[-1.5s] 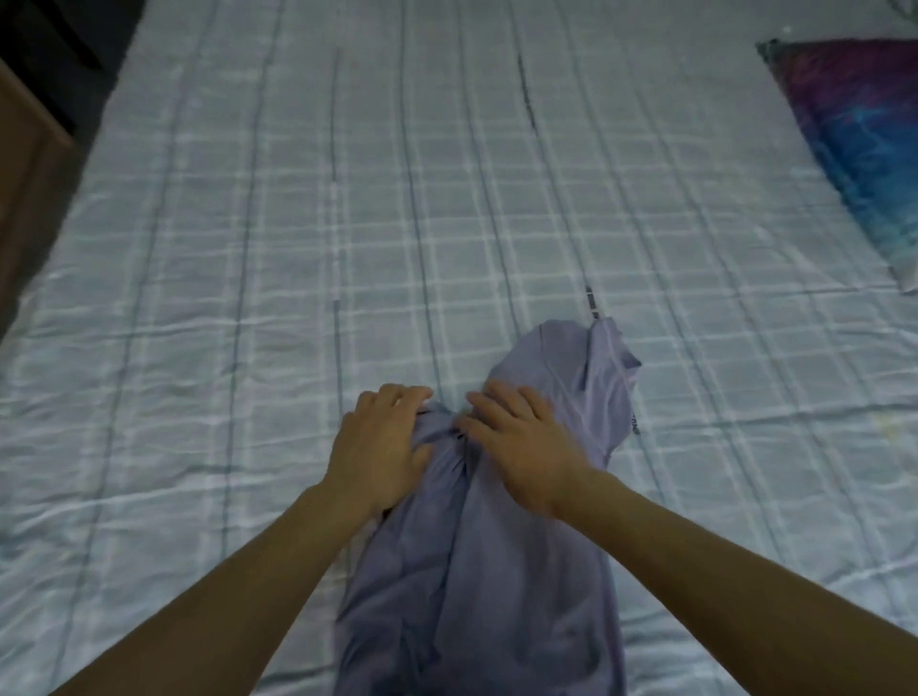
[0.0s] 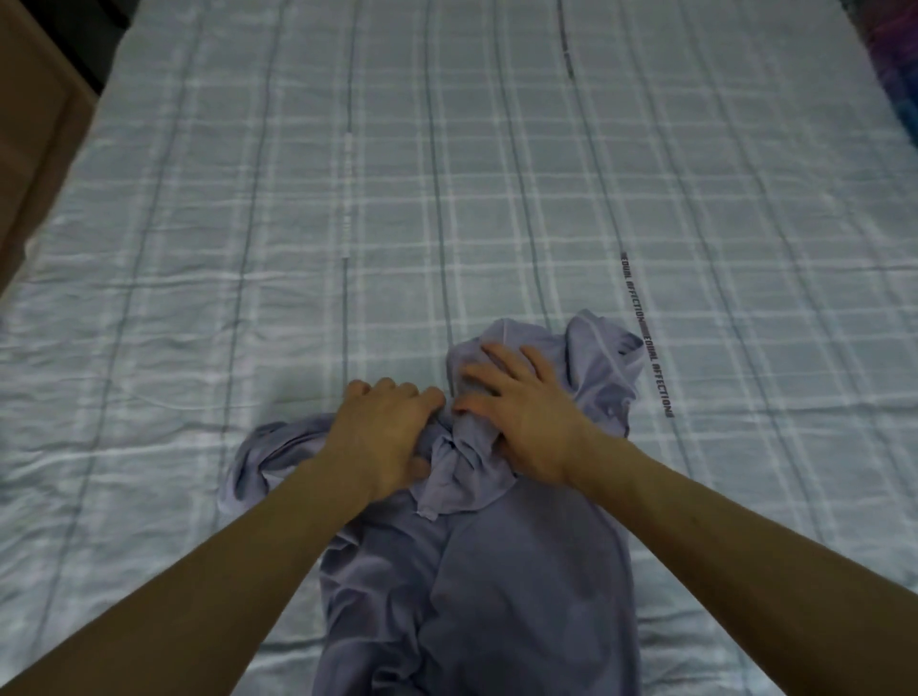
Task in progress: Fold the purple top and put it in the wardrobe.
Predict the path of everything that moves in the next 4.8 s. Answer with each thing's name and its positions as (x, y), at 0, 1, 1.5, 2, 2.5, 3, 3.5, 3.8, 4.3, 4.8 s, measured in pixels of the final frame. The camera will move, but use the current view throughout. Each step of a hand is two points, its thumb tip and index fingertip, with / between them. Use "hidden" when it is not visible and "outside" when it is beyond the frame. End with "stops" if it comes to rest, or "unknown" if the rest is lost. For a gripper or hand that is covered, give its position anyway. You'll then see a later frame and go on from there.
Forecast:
purple top: (473, 538) (475, 529) (471, 519) (471, 513) (507, 413) hidden hidden hidden hidden hidden
left hand: (430, 450)/(434, 409) (357, 387)/(349, 373) (380, 410)/(356, 403) (355, 376)/(352, 378) outside unknown
right hand: (496, 438)/(455, 395) (538, 393)/(531, 378) (507, 371)/(522, 387) (517, 388)/(529, 390) outside unknown

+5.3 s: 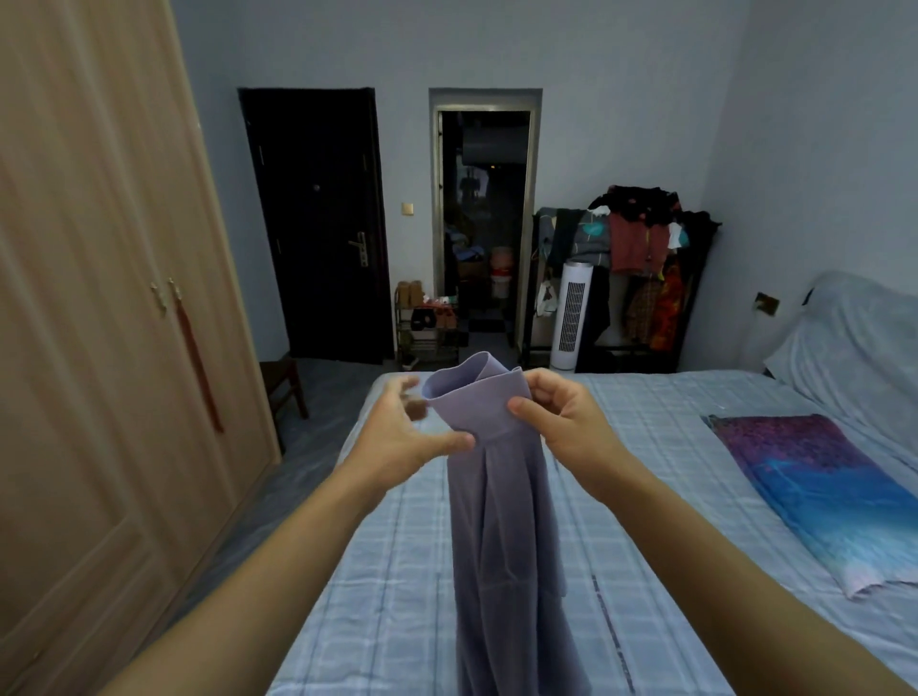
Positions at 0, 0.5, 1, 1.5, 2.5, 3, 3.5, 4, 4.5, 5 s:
purple top: (505, 545) (496, 554) (479, 567) (452, 558) (467, 560) (456, 540) (523, 557) (519, 559) (501, 479) (487, 401)
left hand: (478, 444)/(431, 379) (516, 411)/(529, 360) (481, 386)/(486, 338) (436, 377)/(434, 327) (448, 361)/(450, 323) (372, 362)/(374, 324) (391, 363)/(374, 322) (419, 410)/(407, 376) (421, 376)/(417, 353) (418, 358)/(417, 346)
right hand: (513, 400)/(501, 390) (540, 409)/(538, 387) (507, 550)/(523, 517) (514, 536)/(514, 549) (527, 597)/(535, 595) (547, 504)/(556, 526) (592, 519)/(612, 513) (614, 527)/(613, 528) (581, 443)/(571, 437) (593, 394)/(581, 387)

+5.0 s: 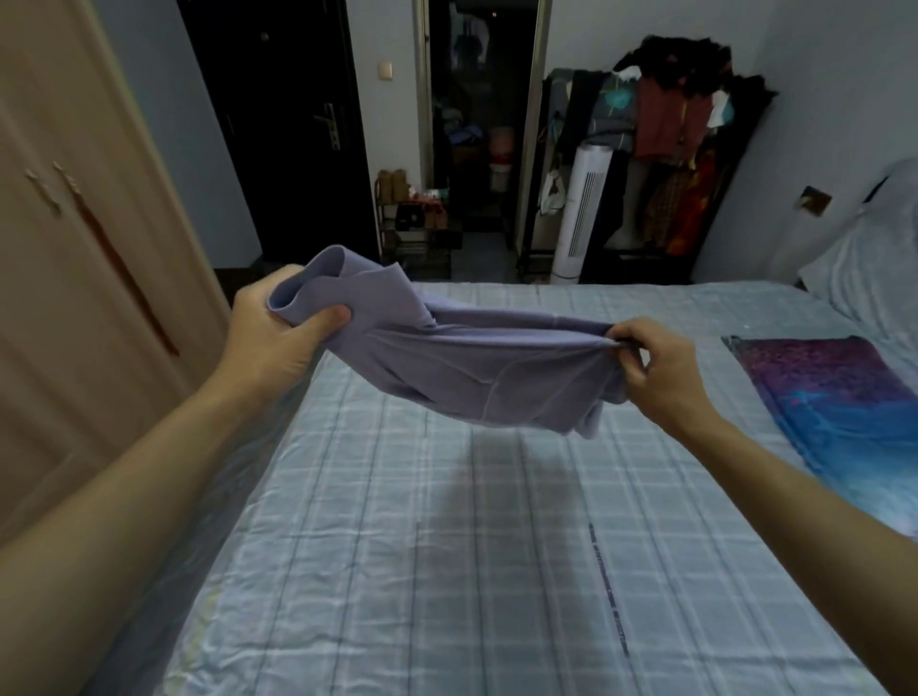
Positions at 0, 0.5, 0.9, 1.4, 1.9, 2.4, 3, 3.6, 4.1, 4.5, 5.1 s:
purple top: (466, 373) outside outside outside outside outside (511, 665) (531, 649) (548, 656) (547, 671) (538, 692)
left hand: (346, 306)/(341, 285) outside outside outside outside outside (470, 628)/(470, 633) (509, 593)/(508, 556) (537, 606)/(538, 571) (539, 608)/(539, 570) (547, 618)/(552, 585)
right hand: (627, 349)/(611, 339) outside outside outside outside outside (521, 560)/(530, 566) (581, 570)/(583, 578) (605, 552)/(600, 535) (586, 617)/(610, 594) outside

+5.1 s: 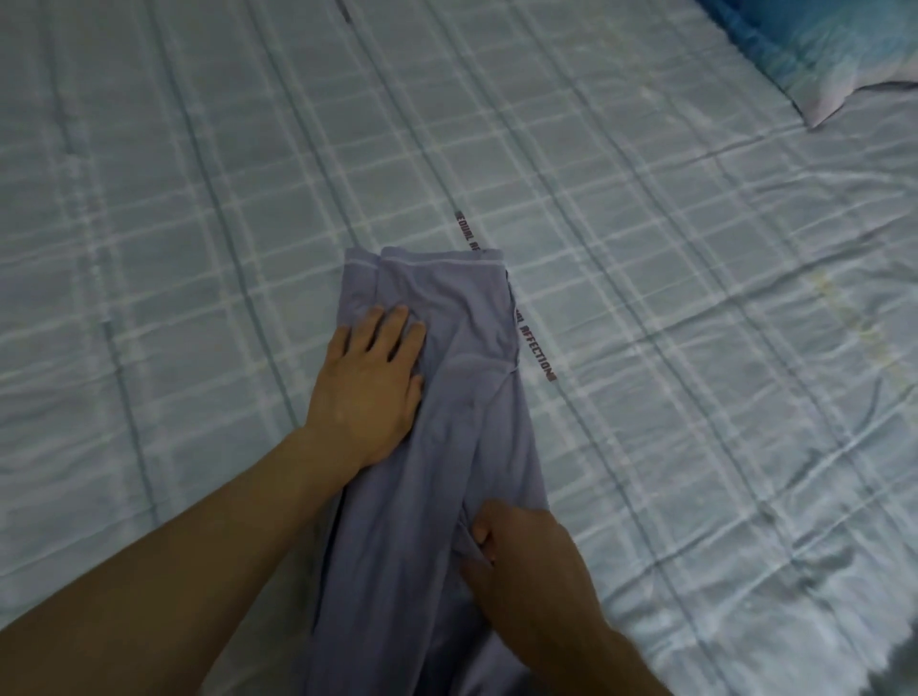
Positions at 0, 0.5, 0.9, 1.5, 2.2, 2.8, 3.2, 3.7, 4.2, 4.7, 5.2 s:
purple top: (427, 495) (445, 540) (449, 500) (424, 455) (402, 484) (419, 605) (420, 663) outside outside (434, 662) (414, 694)
left hand: (417, 377)/(414, 325) (415, 386)/(407, 331) (398, 344)/(387, 304) (361, 306)/(347, 257) (386, 466)/(376, 404) outside/(387, 660) outside outside outside outside outside
right hand: (451, 538)/(481, 529) (603, 585)/(615, 597) (531, 401)/(553, 383) (479, 281)/(487, 291) (417, 530)/(420, 448) outside/(495, 626) (562, 655)/(592, 576) (659, 612)/(642, 601) (618, 613)/(659, 572) (641, 617)/(649, 642) (594, 590)/(595, 572)

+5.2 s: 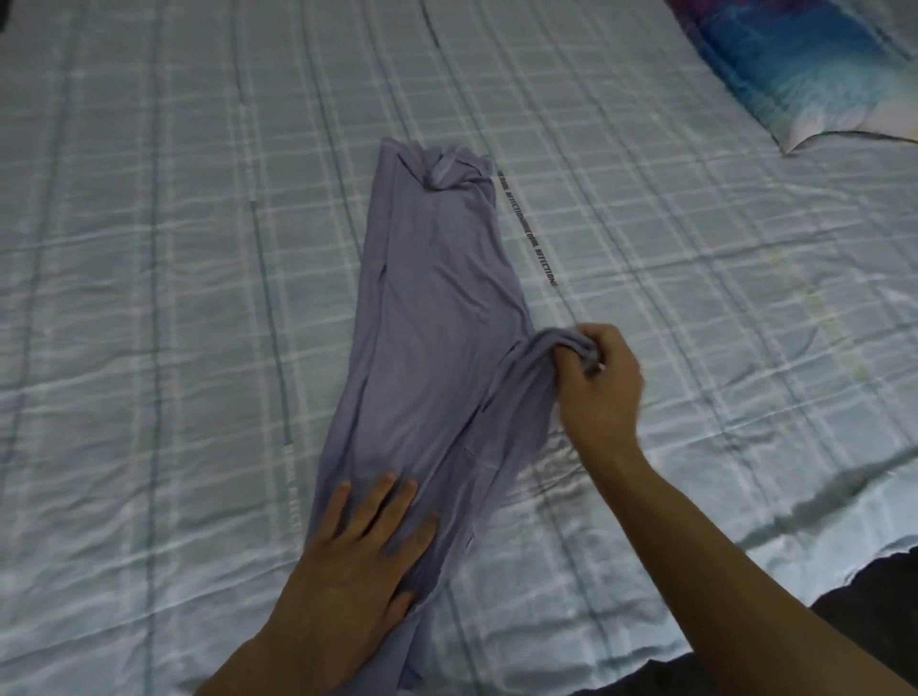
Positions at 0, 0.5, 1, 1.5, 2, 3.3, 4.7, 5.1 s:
purple top: (438, 395) (412, 398) (405, 409) (418, 402) (410, 402) (408, 419) (440, 326) (443, 314)
left hand: (413, 606)/(426, 527) (381, 569)/(387, 531) (357, 625)/(366, 577) (361, 619)/(369, 577) (365, 612)/(371, 576) (308, 650)/(337, 622) (408, 220)/(403, 223) (420, 243)/(410, 221)
right hand: (560, 348)/(562, 338) (419, 469)/(412, 414) (426, 382)/(442, 330) (503, 386)/(512, 381) (476, 324)/(470, 317) (429, 562)/(419, 522) (489, 291)/(488, 297) (477, 248)/(481, 223)

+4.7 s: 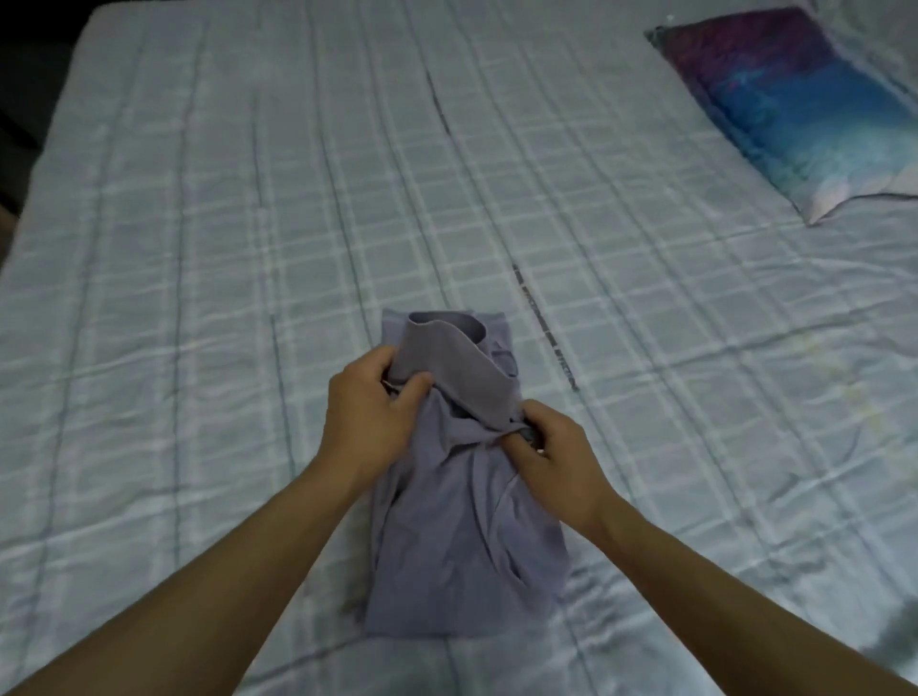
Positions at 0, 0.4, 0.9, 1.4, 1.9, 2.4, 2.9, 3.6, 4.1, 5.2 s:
purple top: (462, 481) (463, 437) (456, 433) (452, 433) (441, 470) (449, 421) (442, 410) (446, 413) (448, 412) (2, 580)
left hand: (426, 371)/(421, 375) (438, 361)/(427, 335) (412, 399)/(403, 366) (408, 573)/(426, 517) (402, 602)/(384, 598) (398, 388)/(393, 378) (439, 422)/(440, 383) (411, 415)/(398, 367) (434, 481)/(443, 419) outside
right hand: (511, 433)/(510, 443) (496, 365)/(499, 336) (501, 400)/(501, 362) (507, 554)/(485, 495) (517, 576)/(482, 557) (506, 394)/(502, 370) (439, 425)/(443, 385) (485, 405)/(495, 359) (470, 468)/(470, 414) (267, 496)/(178, 470)

